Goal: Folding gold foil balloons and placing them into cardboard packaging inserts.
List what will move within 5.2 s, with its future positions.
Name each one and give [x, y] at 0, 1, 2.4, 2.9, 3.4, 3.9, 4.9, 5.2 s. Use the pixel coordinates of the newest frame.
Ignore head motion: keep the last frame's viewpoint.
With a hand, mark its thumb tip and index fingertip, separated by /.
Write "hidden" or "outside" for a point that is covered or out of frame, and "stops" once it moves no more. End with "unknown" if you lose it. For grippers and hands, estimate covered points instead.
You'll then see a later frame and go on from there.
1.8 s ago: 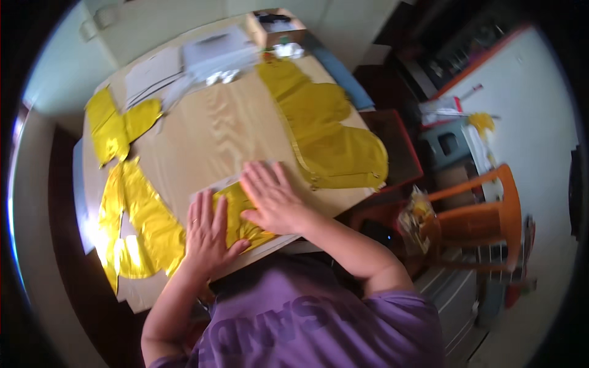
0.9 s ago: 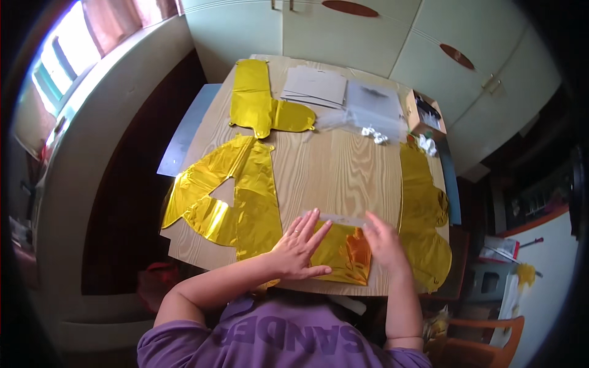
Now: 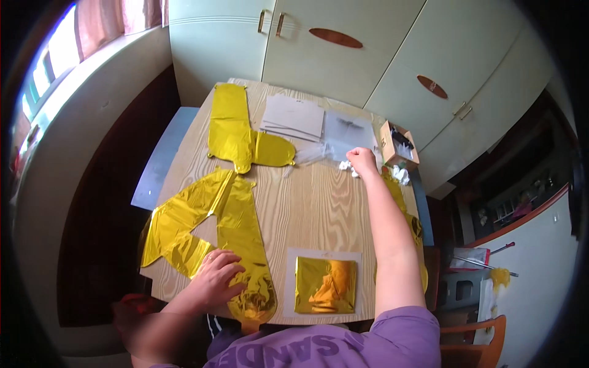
folded gold foil balloon: [326, 285] [326, 285] [326, 285] [365, 327] [323, 321] [314, 319] [301, 322] [296, 354]
grey cardboard insert: [323, 282] [323, 282] [323, 282] [366, 320] [318, 317] [313, 313] [299, 315] [297, 347]
clear plastic bag with warning text: [349, 136] [348, 137] [278, 234] [275, 239] [289, 248] [304, 259] [297, 300] [297, 331]
left hand: [244, 287]/[242, 269] [255, 278]/[256, 262] [287, 261]/[285, 259] [284, 271]/[283, 268] [299, 279]/[296, 277] [300, 303]/[316, 290] [278, 336]/[288, 328] [263, 355]/[272, 342]
right hand: [344, 153]/[347, 155] [366, 109]/[370, 116] [372, 323]/[368, 330] [366, 338]/[366, 328] [336, 324]/[334, 322] [319, 327]/[316, 321] [314, 333]/[306, 327] [359, 335]/[338, 322]

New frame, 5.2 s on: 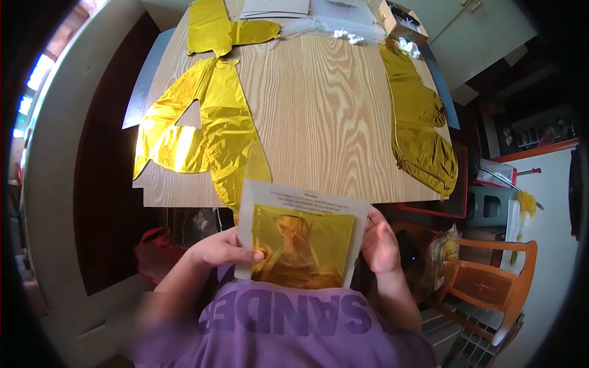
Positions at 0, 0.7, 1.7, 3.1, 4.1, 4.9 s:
folded gold foil balloon: [301, 247] [313, 221] [324, 173] [318, 147] stops
grey cardboard insert: [302, 236] [310, 210] [316, 166] [313, 146] stops
clear plastic bag with warning text: [304, 216] [312, 205] [317, 165] [314, 145] stops
left hand: [261, 252]/[276, 237] [267, 245]/[251, 193] [282, 212]/[269, 170] [307, 205]/[321, 165] [322, 198]/[325, 165] [311, 189]/[312, 181]
right hand: [383, 221]/[357, 205] [354, 224]/[345, 210] [358, 210]/[365, 193] [346, 194]/[350, 172] [322, 52]/[325, 51] [354, 213]/[351, 203]

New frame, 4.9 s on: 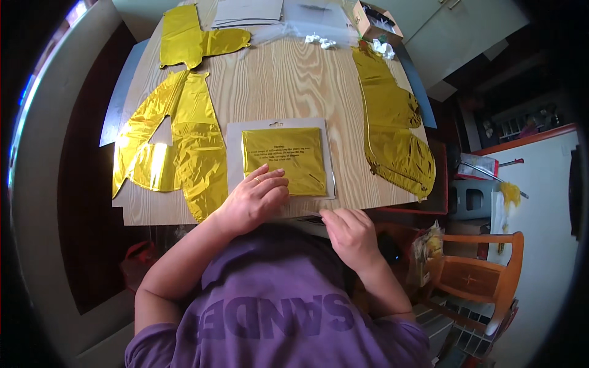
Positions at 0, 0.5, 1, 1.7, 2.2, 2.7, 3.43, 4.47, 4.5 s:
left hand: [284, 200]/[284, 193] [288, 199]/[287, 190] [286, 202]/[287, 194] [296, 211]/[311, 200] [295, 209]/[311, 198] [295, 212]/[312, 195] [294, 214]/[312, 192] [158, 243]/[163, 245] [158, 242]/[163, 244]
right hand: [329, 221]/[325, 212] [327, 200]/[336, 188] [331, 199]/[333, 186] [336, 216]/[340, 217] [337, 214]/[341, 214] [338, 221]/[343, 216] [330, 223]/[335, 218] [330, 218]/[325, 201] [331, 219]/[325, 200]

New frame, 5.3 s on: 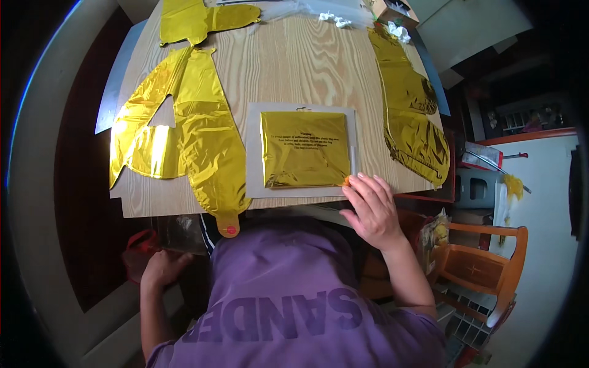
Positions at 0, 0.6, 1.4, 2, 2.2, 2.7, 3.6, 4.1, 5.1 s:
folded gold foil balloon: [305, 150] [316, 158] [306, 162] [362, 157] [342, 156] [382, 161] hidden hidden hidden
grey cardboard insert: [302, 150] [314, 158] [304, 161] [360, 149] [339, 155] [389, 149] hidden hidden hidden
clear plastic bag with warning text: [303, 149] [314, 157] [305, 161] [359, 149] [338, 155] [387, 149] hidden hidden hidden
gold foil letter A balloon: [181, 113] [181, 113] [181, 113] [181, 113] [181, 113] [181, 113] [181, 113] [193, 106] [180, 114]
left hand: [191, 265]/[184, 260] [273, 209]/[270, 197] [284, 218]/[301, 188] [275, 214]/[298, 198] [276, 197]/[259, 143] [329, 147]/[328, 139] [255, 220]/[264, 210] [222, 194]/[210, 181] [213, 207]/[209, 195]
right hand: [347, 212]/[347, 188] [358, 196]/[367, 197] [371, 189]/[379, 183] [418, 145]/[408, 132] [389, 166]/[380, 151] [426, 150]/[417, 146] [403, 173]/[404, 169] [431, 172]/[432, 168] [254, 188]/[259, 186]

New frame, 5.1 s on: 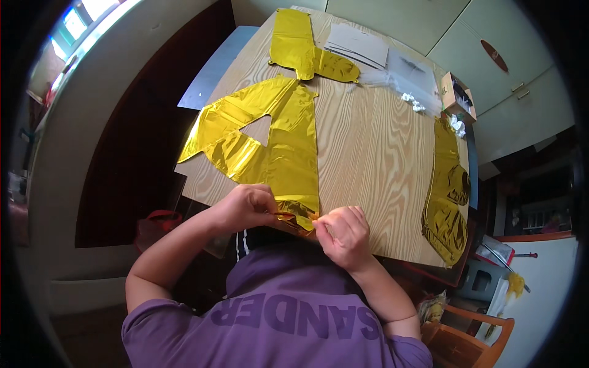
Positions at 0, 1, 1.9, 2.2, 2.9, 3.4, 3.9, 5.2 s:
gold foil letter A balloon: [274, 136] [273, 133] [276, 133] [275, 128] [257, 131] [240, 111] [161, 115] [360, 158]
left hand: [273, 224]/[274, 213] [275, 203]/[274, 205] [244, 213]/[238, 191] [291, 186]/[288, 158] [254, 128]/[247, 109] [230, 97]/[227, 101] [113, 120]/[122, 119] [334, 181]/[348, 149]
right hand: [318, 223]/[323, 223] [293, 248]/[290, 237] [293, 207]/[296, 184] [287, 214]/[292, 172] [297, 155]/[302, 143] [289, 161]/[295, 116] [287, 149]/[298, 110] [405, 209]/[397, 207]

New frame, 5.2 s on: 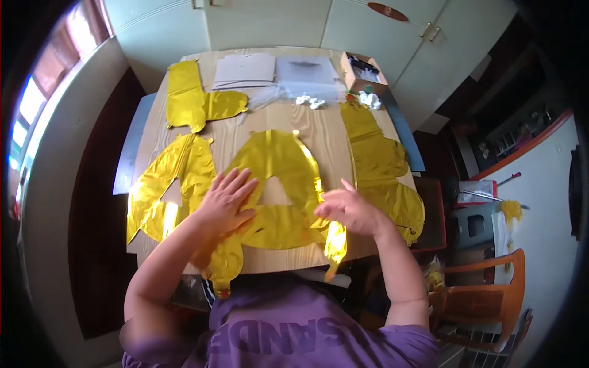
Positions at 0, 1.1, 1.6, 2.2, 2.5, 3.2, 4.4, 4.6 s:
gold foil letter A balloon: [276, 179] [214, 179] stops
gold foil letter B balloon: [382, 170] [377, 171] [471, 174] [519, 212] [446, 156] [280, 193] [295, 191] [298, 189]
left hand: [253, 213]/[254, 179] [348, 160]/[348, 150] [350, 166]/[347, 129] [365, 120]/[344, 106] [368, 192]/[369, 152] [258, 195]/[255, 138] [247, 259]/[243, 222] [258, 257]/[250, 218]
right hand: [319, 215]/[318, 213] [360, 136]/[364, 140] [506, 205]/[505, 190] [540, 224]/[537, 206] [484, 147]/[467, 131] [330, 157]/[308, 144] [278, 129]/[293, 127] [284, 124]/[298, 122]

